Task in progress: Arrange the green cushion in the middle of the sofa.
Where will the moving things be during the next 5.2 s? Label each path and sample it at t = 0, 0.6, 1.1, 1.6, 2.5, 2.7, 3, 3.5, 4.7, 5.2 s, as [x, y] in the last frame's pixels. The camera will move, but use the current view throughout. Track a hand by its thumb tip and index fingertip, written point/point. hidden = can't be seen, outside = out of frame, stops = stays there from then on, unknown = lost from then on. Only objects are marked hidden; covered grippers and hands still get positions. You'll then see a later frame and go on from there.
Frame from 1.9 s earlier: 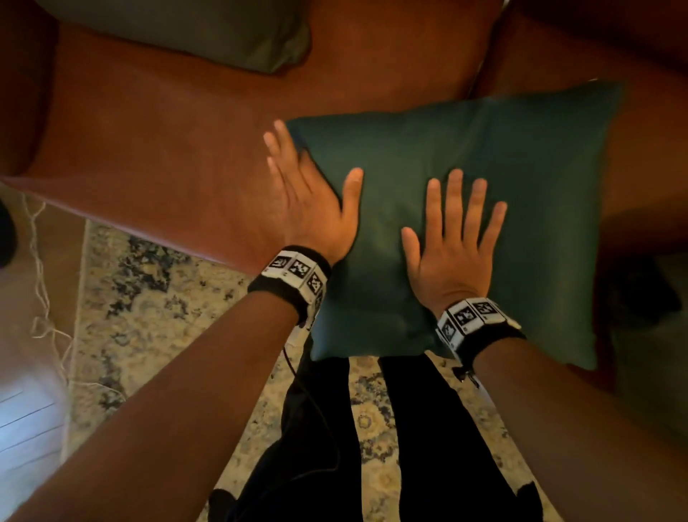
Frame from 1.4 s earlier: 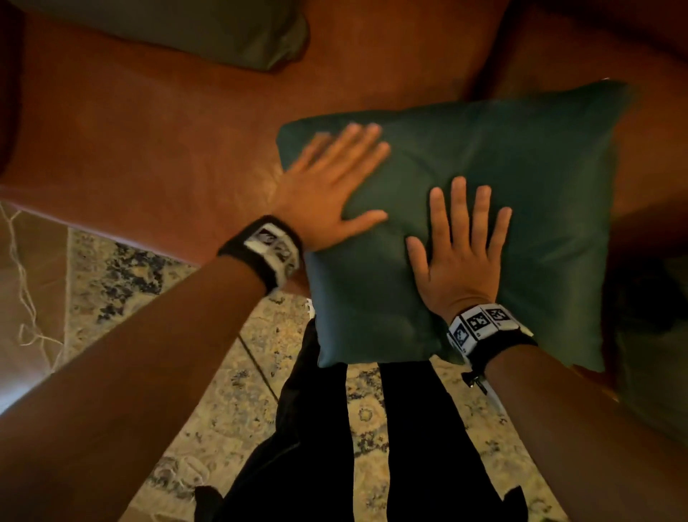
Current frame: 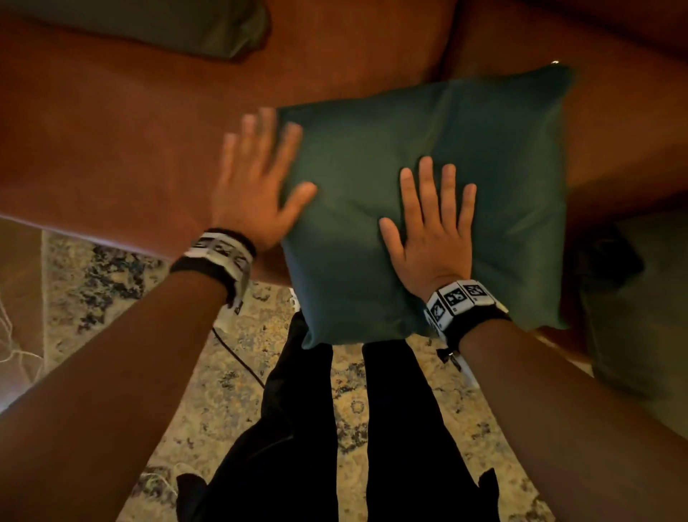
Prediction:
green cushion: [425, 210] [420, 213] [420, 209] [417, 210] [425, 212] [421, 214] [421, 217] [419, 223] [420, 214] [421, 225]
left hand: [308, 185]/[290, 130] [422, 234]/[393, 173] [415, 229]/[391, 166] [411, 228]/[386, 165] [422, 223]/[398, 160] [425, 220]/[400, 158] [431, 226]/[406, 162] [361, 213]/[362, 168] [357, 331]/[334, 281] [295, 339]/[276, 287]
right hand: [387, 219]/[412, 171] [450, 175]/[454, 123] [454, 142]/[445, 92] [476, 165]/[464, 109] [497, 261]/[539, 231] [523, 345]/[566, 331] [476, 318]/[517, 290] [405, 208]/[419, 155] [393, 195]/[403, 142] [485, 207]/[510, 158]

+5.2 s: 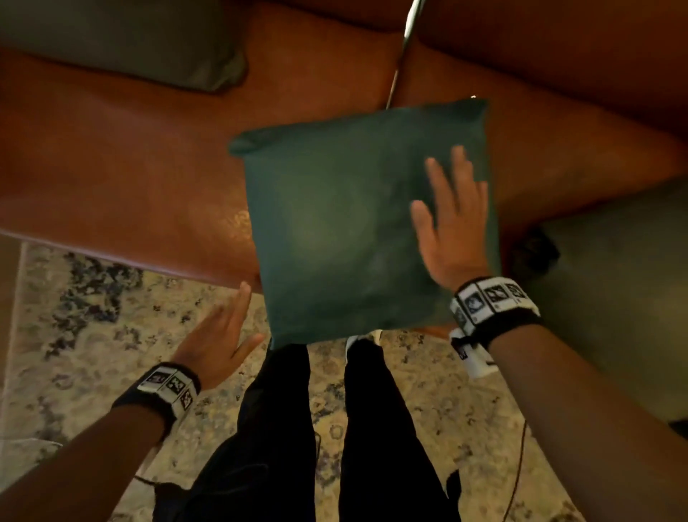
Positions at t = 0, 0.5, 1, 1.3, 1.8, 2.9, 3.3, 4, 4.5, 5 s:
green cushion: [371, 221] [373, 231] [387, 147] [402, 110] outside [427, 4] outside outside outside [416, 15]
left hand: [263, 330]/[247, 285] [261, 249]/[268, 238] [197, 177]/[216, 145] [282, 156]/[260, 49] outside outside outside outside outside outside
right hand: [420, 202]/[438, 164] [507, 254]/[493, 262] outside/[618, 146] [523, 211]/[534, 163] [546, 25]/outside [501, 36]/[587, 16] outside outside outside [607, 2]/outside

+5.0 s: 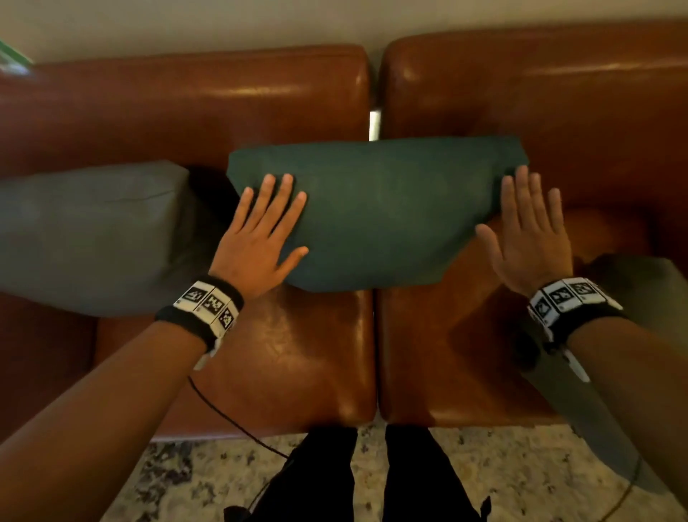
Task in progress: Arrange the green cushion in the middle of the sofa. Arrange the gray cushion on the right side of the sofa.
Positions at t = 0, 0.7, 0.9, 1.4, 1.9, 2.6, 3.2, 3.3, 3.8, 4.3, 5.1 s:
gray cushion: [623, 350] [623, 350] outside outside [678, 401] [625, 369] [630, 362] [634, 363] [632, 369] [633, 372] [645, 370]
left hand: [304, 244]/[297, 191] [423, 393]/[435, 363] [489, 411]/[491, 378] [626, 347]/[581, 301] [575, 379]/[513, 358] [516, 283]/[495, 281] [516, 297]/[483, 303] [523, 302]/[477, 301] [477, 301]/[451, 299] [471, 304]/[459, 319] [476, 305]/[463, 332]
right hand: [482, 225]/[512, 181] [589, 422]/[608, 398] [661, 414]/[678, 388] outside [677, 353]/outside [652, 277]/[659, 285] [621, 284]/[629, 277] [623, 284]/[633, 259] [642, 281]/[643, 269] [646, 276]/[662, 281] [660, 270]/[659, 269]

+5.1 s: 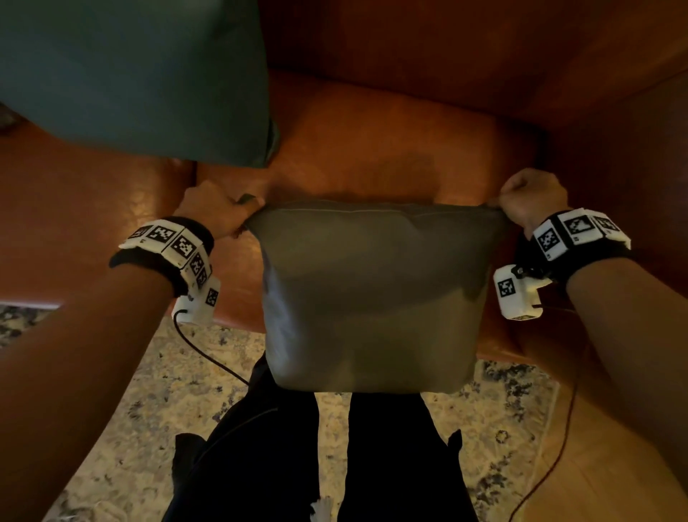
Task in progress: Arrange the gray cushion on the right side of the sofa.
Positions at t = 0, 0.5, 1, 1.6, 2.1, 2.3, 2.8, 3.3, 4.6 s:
gray cushion: [375, 294] [373, 296] [375, 295] [374, 290] [398, 259] [403, 223] [402, 219] [403, 210] [400, 218]
left hand: [260, 194]/[237, 225] [261, 198]/[241, 220] [252, 193]/[242, 215] [266, 209]/[266, 217] [324, 250]/[316, 222] [330, 190]/[287, 157] [281, 304]/[279, 293] [292, 275]/[301, 270] [270, 290]/[268, 305]
right hand: [500, 195]/[499, 193] [495, 219]/[493, 211] [503, 199]/[513, 199] [500, 184]/[521, 189] [525, 210]/[499, 221] [542, 180]/[517, 194] [473, 335]/[469, 320] [476, 298]/[481, 288] [493, 327]/[491, 306]

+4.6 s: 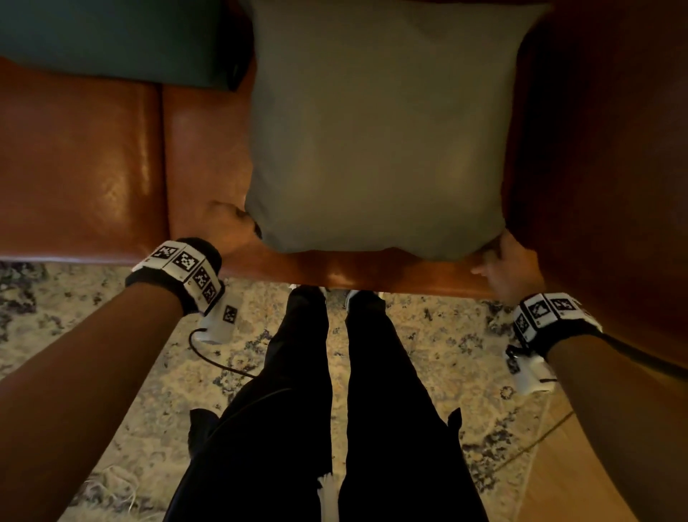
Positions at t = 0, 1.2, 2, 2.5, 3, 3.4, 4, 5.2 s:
gray cushion: [380, 129] [383, 151] [385, 155] [381, 155] [379, 153] [379, 152] [383, 161] [386, 218]
left hand: [244, 219]/[244, 236] [239, 249]/[247, 249] [269, 252]/[267, 254] [255, 251]/[259, 250] [250, 244]/[256, 257] [246, 233]/[253, 252] [254, 249]/[255, 251] [295, 193]/[291, 184]
right hand: [487, 249]/[486, 229] [472, 253]/[468, 252] [470, 272]/[464, 273] [483, 287]/[472, 274] [477, 272]/[471, 270] [483, 258]/[476, 258] [478, 266]/[466, 285] [381, 220]/[414, 180]

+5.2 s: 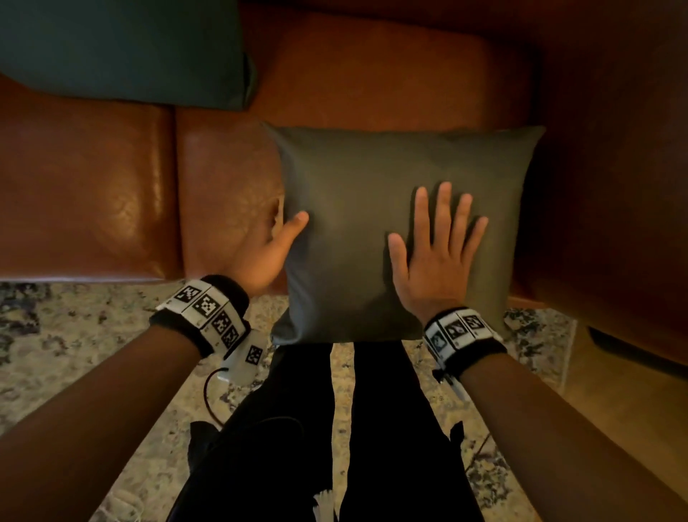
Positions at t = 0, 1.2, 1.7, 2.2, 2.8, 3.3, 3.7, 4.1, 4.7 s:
gray cushion: [400, 231] [396, 224] [393, 222] [397, 225] [401, 225] [391, 223] [386, 226] [388, 220] [390, 221]
left hand: [311, 209]/[304, 200] [312, 133]/[299, 102] [370, 234]/[374, 178] [376, 213]/[379, 163] [403, 234]/[391, 181] [390, 245]/[372, 182] [380, 246]/[363, 185] [385, 241]/[372, 180] [392, 240]/[378, 180]
right hand: [395, 233]/[426, 193] [375, 232]/[402, 196] [386, 225]/[413, 191] [386, 229]/[412, 195] [425, 205]/[421, 186] [496, 141]/[513, 118] [496, 112]/[504, 123] [490, 194]/[512, 165] [482, 241]/[509, 223]

